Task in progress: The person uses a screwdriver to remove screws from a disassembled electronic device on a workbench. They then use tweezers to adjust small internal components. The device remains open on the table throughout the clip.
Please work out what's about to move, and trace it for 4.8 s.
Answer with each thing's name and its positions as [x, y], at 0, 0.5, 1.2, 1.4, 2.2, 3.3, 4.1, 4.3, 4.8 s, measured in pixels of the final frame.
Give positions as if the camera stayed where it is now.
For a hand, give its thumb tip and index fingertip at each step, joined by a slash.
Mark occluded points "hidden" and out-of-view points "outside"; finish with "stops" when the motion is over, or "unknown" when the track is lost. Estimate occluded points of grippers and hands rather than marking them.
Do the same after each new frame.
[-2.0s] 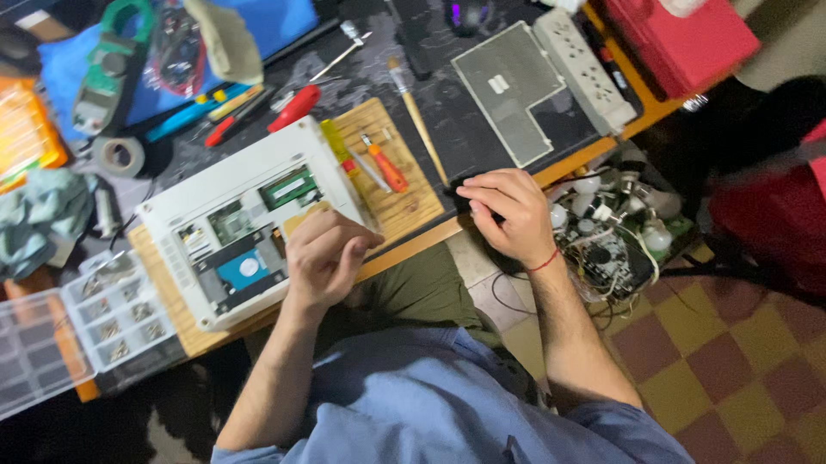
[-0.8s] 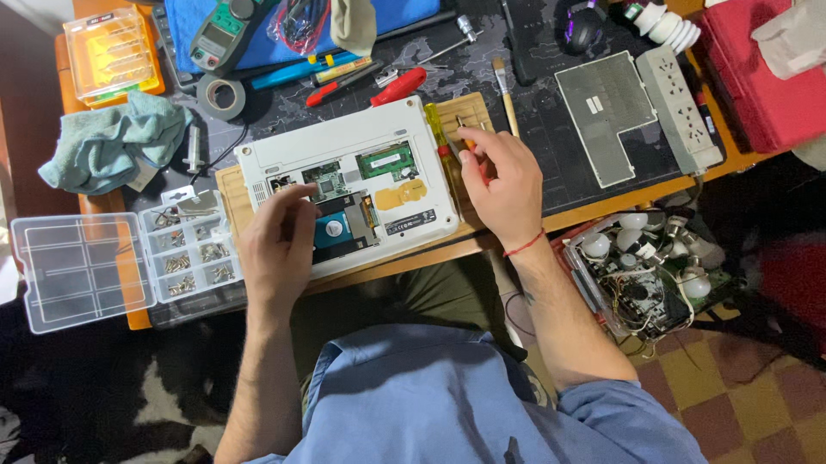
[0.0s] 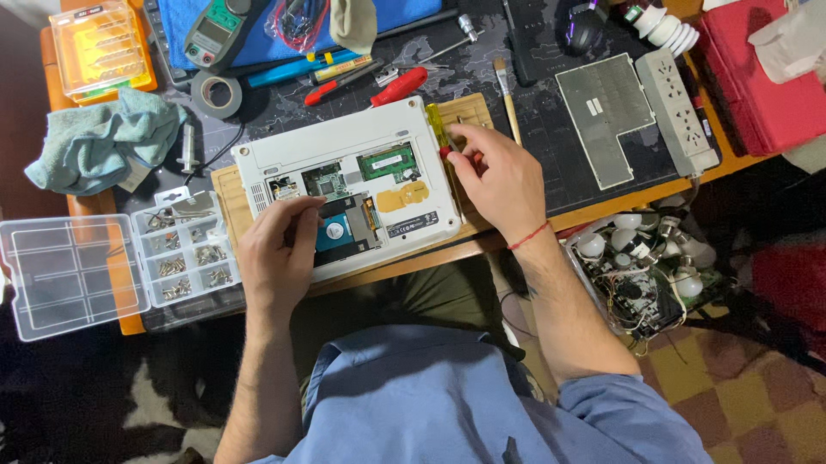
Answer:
red and orange screwdriver: [478, 157] [478, 157] [478, 157] [478, 157] [476, 152] [483, 154] [384, 143] [381, 149] [376, 155]
left hand: [311, 209]/[323, 201] [310, 209]/[322, 200] [308, 210]/[323, 201] [311, 210]/[323, 202] [311, 210]/[323, 203] [309, 210]/[322, 203] [304, 213]/[318, 208] [304, 213]/[316, 209] [286, 215]/[311, 216]
right hand: [449, 155]/[451, 132] [444, 153]/[444, 130] [468, 151]/[460, 138] [468, 154]/[461, 141] [463, 158]/[466, 136] [478, 152]/[478, 134] [367, 158]/[376, 100] [366, 168]/[377, 113] [363, 171]/[371, 119]

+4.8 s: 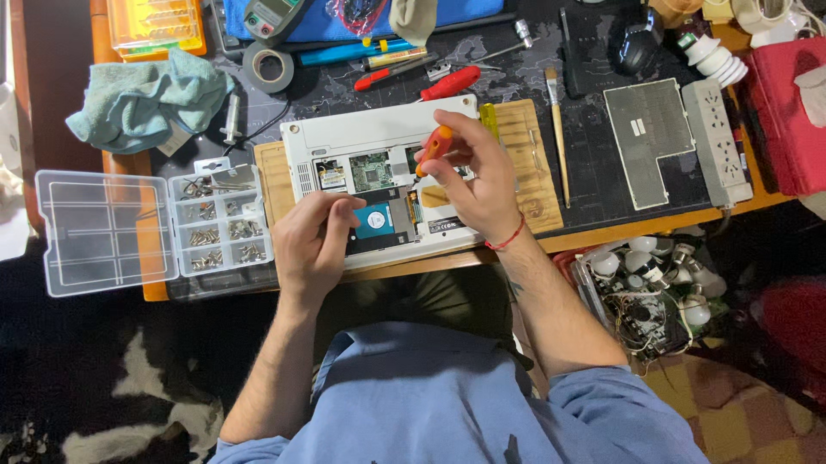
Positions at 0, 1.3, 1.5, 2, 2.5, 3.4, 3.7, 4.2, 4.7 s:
red and orange screwdriver: [434, 150] [422, 165] [421, 166] [416, 164] stops
right hand: [424, 164]/[439, 113] [405, 179]/[418, 140] [405, 181]/[415, 144] [411, 178]/[408, 135] [403, 179]/[406, 132] [418, 170]/[416, 126] stops

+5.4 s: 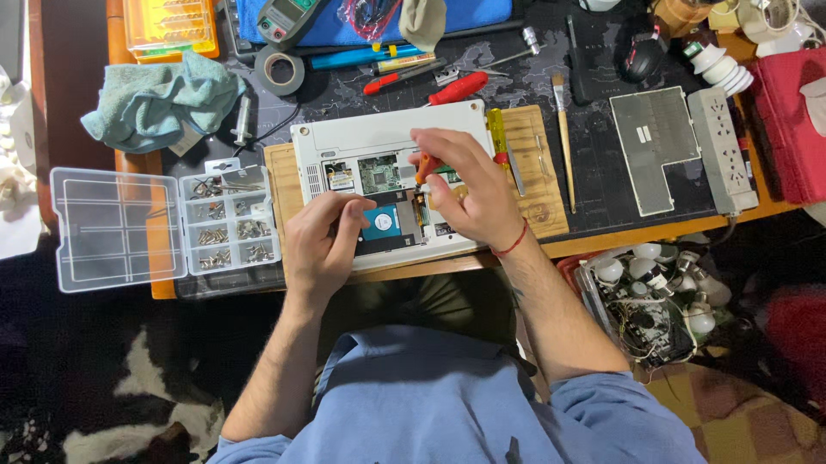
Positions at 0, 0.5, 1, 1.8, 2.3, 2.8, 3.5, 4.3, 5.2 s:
right hand: [423, 175]/[413, 138] [427, 174]/[416, 134] [426, 177]/[413, 138] [421, 181]/[417, 140] [422, 178]/[419, 143] [425, 179]/[415, 137] [419, 185]/[419, 158] [435, 177]/[419, 150] [436, 171]/[430, 136]

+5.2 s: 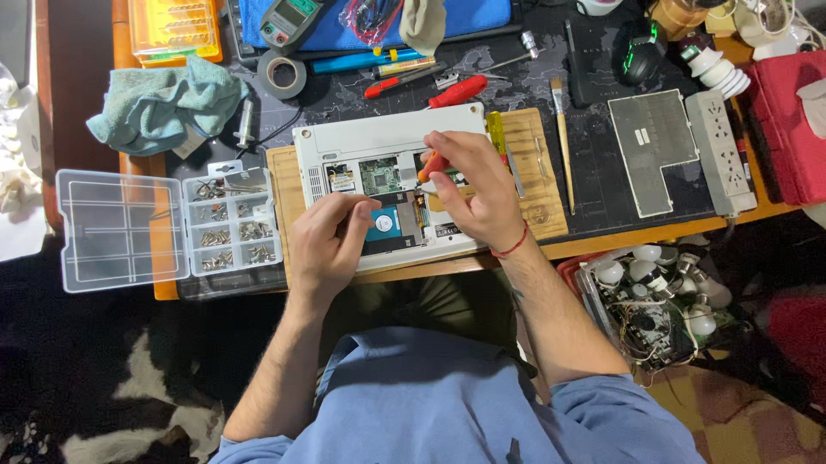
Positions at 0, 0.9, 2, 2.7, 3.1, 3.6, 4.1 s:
red and orange screwdriver: [432, 166] [446, 160] [441, 171] [318, 178] [330, 179] [333, 176] [335, 170]
left hand: [365, 203]/[379, 204] [369, 203]/[369, 192] [364, 199]/[364, 201] [247, 221]/[252, 221] [212, 210]/[214, 206] [230, 202]/[233, 195] [209, 198]/[217, 189]
right hand: [435, 173]/[430, 138] [450, 167]/[479, 132] [442, 180]/[471, 149] [321, 189]/[338, 162] [333, 189]/[352, 171] [335, 190]/[352, 171] [337, 181]/[352, 160]

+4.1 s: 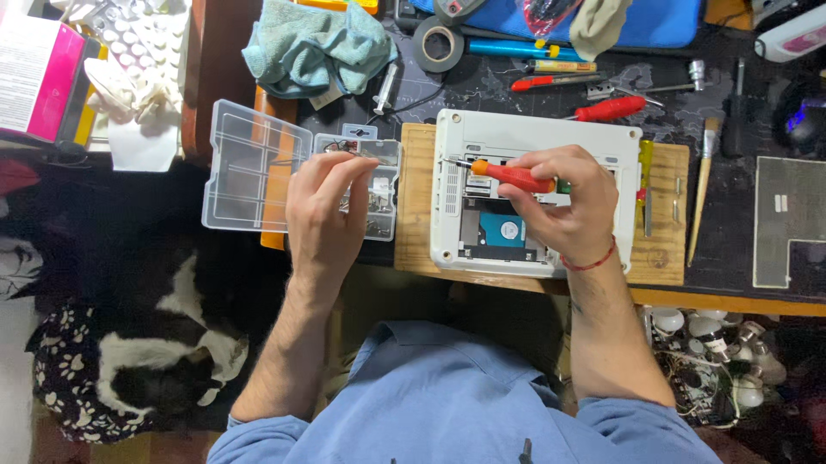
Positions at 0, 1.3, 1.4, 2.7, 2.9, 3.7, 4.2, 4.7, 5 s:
red and orange screwdriver: [506, 175] [623, 220] [620, 220] [597, 258] [599, 258] [603, 261] [604, 262] [599, 259] [610, 267]
left hand: [365, 169]/[377, 163] [545, 225]/[550, 221] [542, 225]/[548, 222] stops
right hand: [500, 185]/[534, 172] [621, 229]/[663, 177] [616, 230]/[665, 178] [573, 265]/[609, 250] [573, 264]/[613, 250] [586, 265]/[606, 251] [602, 269]/[605, 254] [595, 266]/[600, 248] [631, 281]/[607, 260]

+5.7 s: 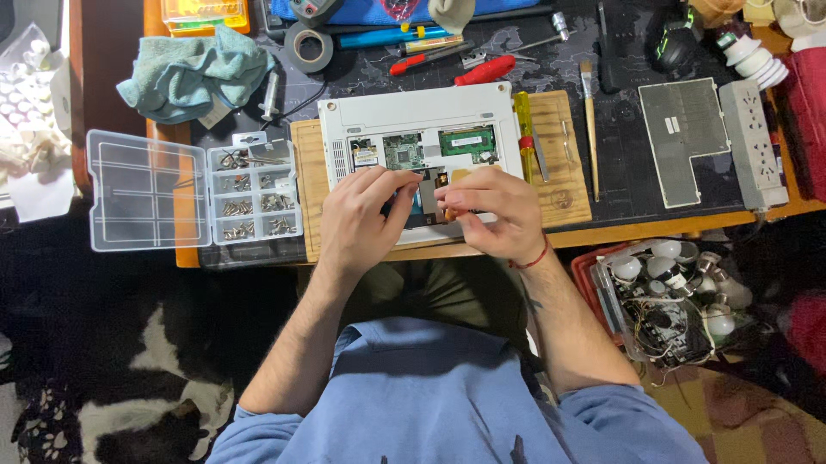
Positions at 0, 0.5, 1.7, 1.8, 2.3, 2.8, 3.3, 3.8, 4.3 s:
red and orange screwdriver: [456, 211] [462, 200] [465, 195] [463, 195] [469, 196] [464, 201] [464, 200] stops
right hand: [451, 212]/[444, 200] [456, 208]/[457, 189] [466, 199]/[468, 172] [469, 196]/[465, 167] [462, 207]/[472, 177] [456, 213]/[464, 185] [454, 211]/[458, 187] [453, 209]/[456, 179] [452, 207]/[458, 173]

